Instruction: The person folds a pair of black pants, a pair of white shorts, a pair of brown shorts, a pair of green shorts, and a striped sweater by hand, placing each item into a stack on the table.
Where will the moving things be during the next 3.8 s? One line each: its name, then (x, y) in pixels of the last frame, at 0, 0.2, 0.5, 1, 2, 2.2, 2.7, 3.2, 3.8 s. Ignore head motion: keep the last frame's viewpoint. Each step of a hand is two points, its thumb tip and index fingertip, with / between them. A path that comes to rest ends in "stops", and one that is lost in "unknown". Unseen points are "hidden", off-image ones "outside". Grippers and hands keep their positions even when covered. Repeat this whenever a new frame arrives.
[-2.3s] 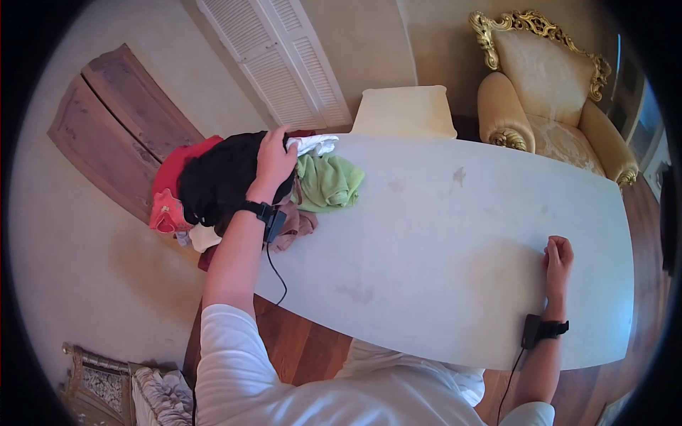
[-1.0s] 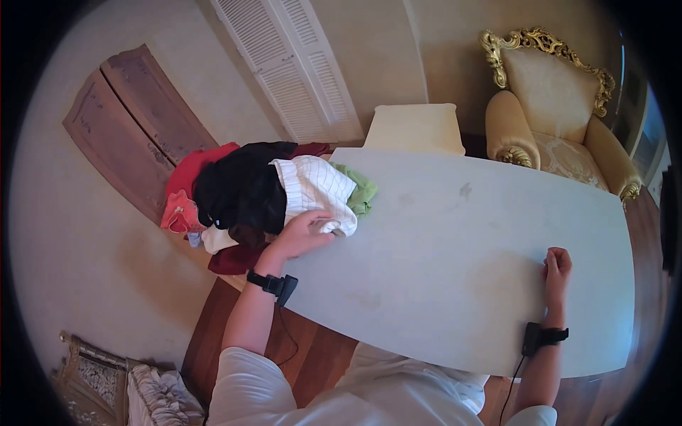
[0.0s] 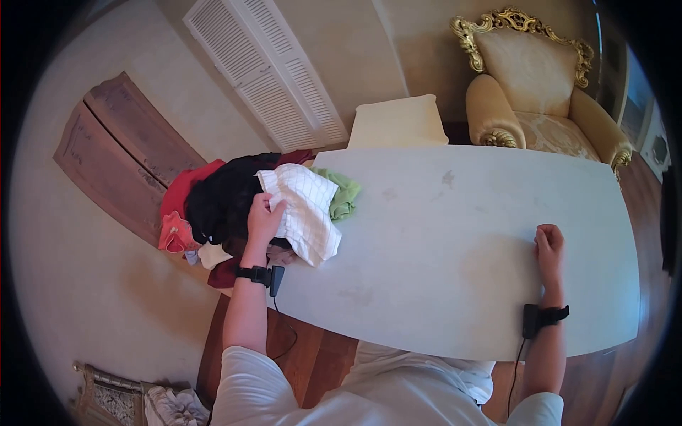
black patterned pants: (226, 200) (226, 200) (226, 200) (231, 199) (233, 175) (231, 172) (250, 212) (378, 170) (572, 228)
left hand: (280, 202)/(268, 196) (284, 203)/(268, 198) (251, 197)/(241, 190) (215, 179)/(201, 180) (157, 127)/(164, 124) (161, 130)/(159, 132) (130, 111)/(127, 110) outside (500, 129)/(507, 114)
right hand: (540, 229)/(537, 231) (539, 230)/(537, 231) (538, 230)/(537, 231) (538, 230)/(536, 232) (537, 230)/(536, 231) (537, 230)/(535, 230) (537, 230)/(535, 230) (535, 232)/(534, 231) (565, 220)/(566, 211)

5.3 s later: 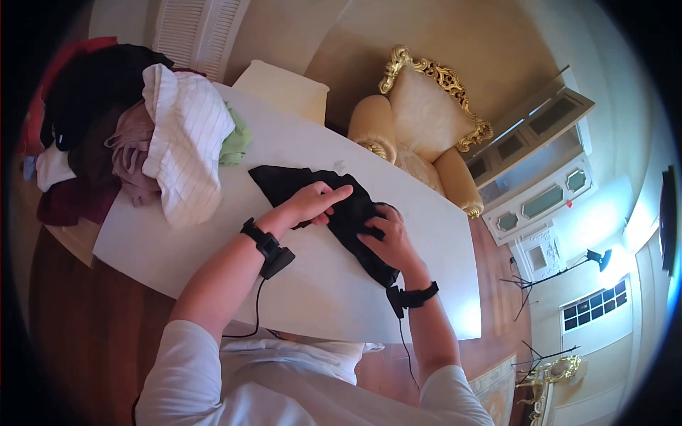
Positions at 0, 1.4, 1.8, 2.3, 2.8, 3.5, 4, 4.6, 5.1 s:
black patterned pants: (350, 213) (342, 227) (341, 219) (328, 221) (373, 245) (483, 208) (335, 276) (337, 274) (341, 230)
left hand: (351, 194)/(331, 202) (324, 189)/(334, 180) (303, 154)/(308, 144) (316, 167)/(329, 162) (290, 141)/(295, 144) (291, 144)/(298, 150) (307, 162)/(307, 177) (297, 196)/(307, 191) (286, 152)/(287, 136)
right hand: (361, 235)/(368, 223) (381, 204)/(380, 203) (390, 217)/(395, 200) (345, 222)/(348, 205) (513, 210)/(505, 210) (499, 146)/(494, 141) (283, 195)/(282, 184) (415, 269)/(411, 258) (441, 209)/(451, 202)

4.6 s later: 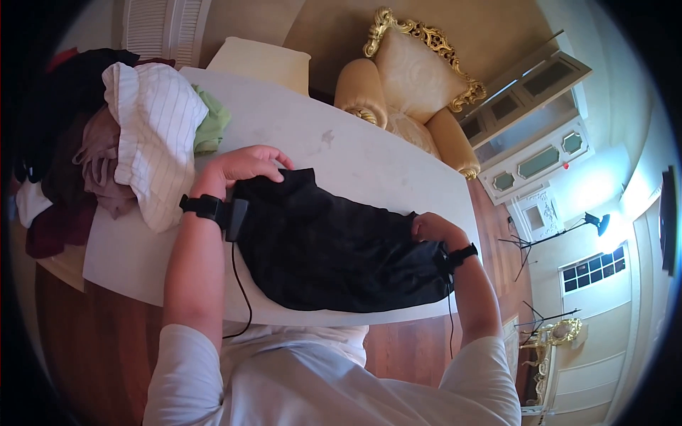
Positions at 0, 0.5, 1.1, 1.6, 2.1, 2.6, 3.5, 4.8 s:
black patterned pants: (336, 253) (335, 207) (338, 210) (351, 215) (349, 212) (342, 207) (333, 209) (335, 202)
left hand: (283, 178)/(294, 170) (266, 130)/(267, 113) (263, 177)/(265, 137) (267, 161)/(274, 138) (267, 185)/(260, 145) (277, 189)/(270, 144) unknown
right hand: (416, 240)/(411, 228) (440, 175)/(449, 167) (430, 229)/(440, 217) (456, 235)/(466, 230) (443, 236)/(446, 241) (435, 220)/(448, 203) (462, 173)/(466, 171) (444, 220)/(447, 220)

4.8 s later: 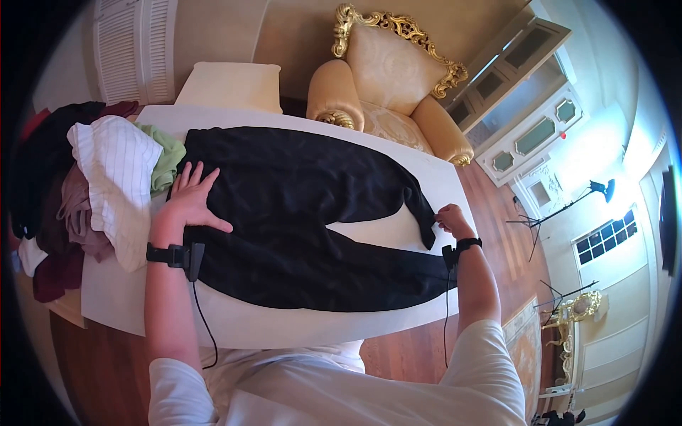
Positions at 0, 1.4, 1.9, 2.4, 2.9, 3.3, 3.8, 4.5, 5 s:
black patterned pants: (304, 216) (303, 220) (308, 219) (322, 220) (322, 222) (309, 211) (317, 223) (285, 222) (321, 228)
left hand: (227, 234)/(214, 168) (228, 226)/(213, 167) (254, 192)/(251, 167) (292, 259)/(289, 242) (284, 274)/(294, 223) (238, 227)/(230, 206) (169, 238)/(163, 230) (148, 250)/(146, 235) (192, 157)/(180, 148)
right hand: (432, 216)/(436, 216) (423, 224)/(434, 210) (448, 284)/(449, 267) (474, 236)/(476, 234) (462, 266)/(474, 274) (467, 275)/(470, 283) (466, 274)/(470, 280) stops

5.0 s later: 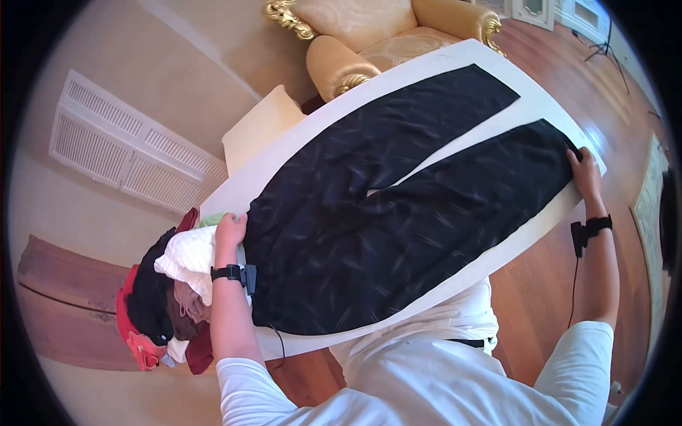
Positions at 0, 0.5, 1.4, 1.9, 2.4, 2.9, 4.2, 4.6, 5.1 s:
black patterned pants: (364, 202) (367, 207) (367, 206) (367, 210) (366, 206) (369, 207) (351, 217) (338, 218) (353, 212)
left hand: (244, 216)/(235, 216) (241, 215)/(239, 216) (222, 213)/(220, 210) (288, 209)/(264, 194) (341, 262)/(330, 231) (352, 293)/(317, 247) (323, 312)/(282, 284) stops
right hand: (569, 149)/(578, 152) (570, 149)/(579, 152) (571, 150)/(578, 153) (572, 149)/(580, 151) (576, 150)/(586, 145) (579, 149)/(590, 143) (458, 130)/(456, 104) unknown

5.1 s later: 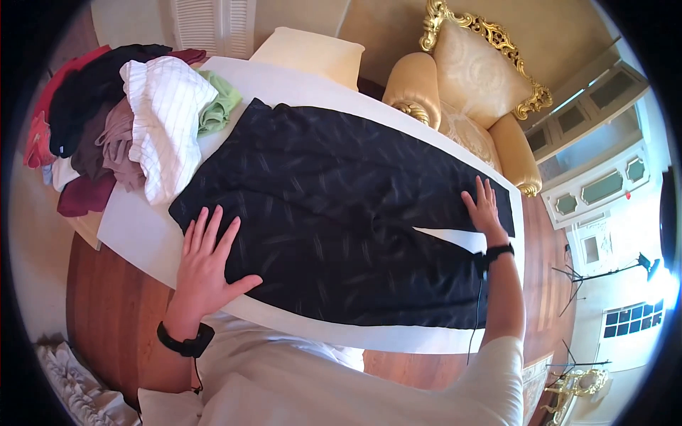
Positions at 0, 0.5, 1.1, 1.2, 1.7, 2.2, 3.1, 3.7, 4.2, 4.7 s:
black patterned pants: (346, 213) (343, 216) (355, 207) (350, 208) (360, 209) (363, 207) (355, 199) (358, 207) (347, 215) (350, 192)
left hand: (255, 276)/(236, 219) (253, 140)/(255, 121) (281, 113)/(271, 88) (290, 132)/(287, 105) (217, 220)/(212, 184) (215, 223)/(219, 187) (219, 239)/(208, 198) (198, 213)/(190, 206) (167, 227)/(176, 211) (177, 228)/(182, 209)
right hand: (463, 196)/(480, 178) (486, 248)/(498, 236) unknown

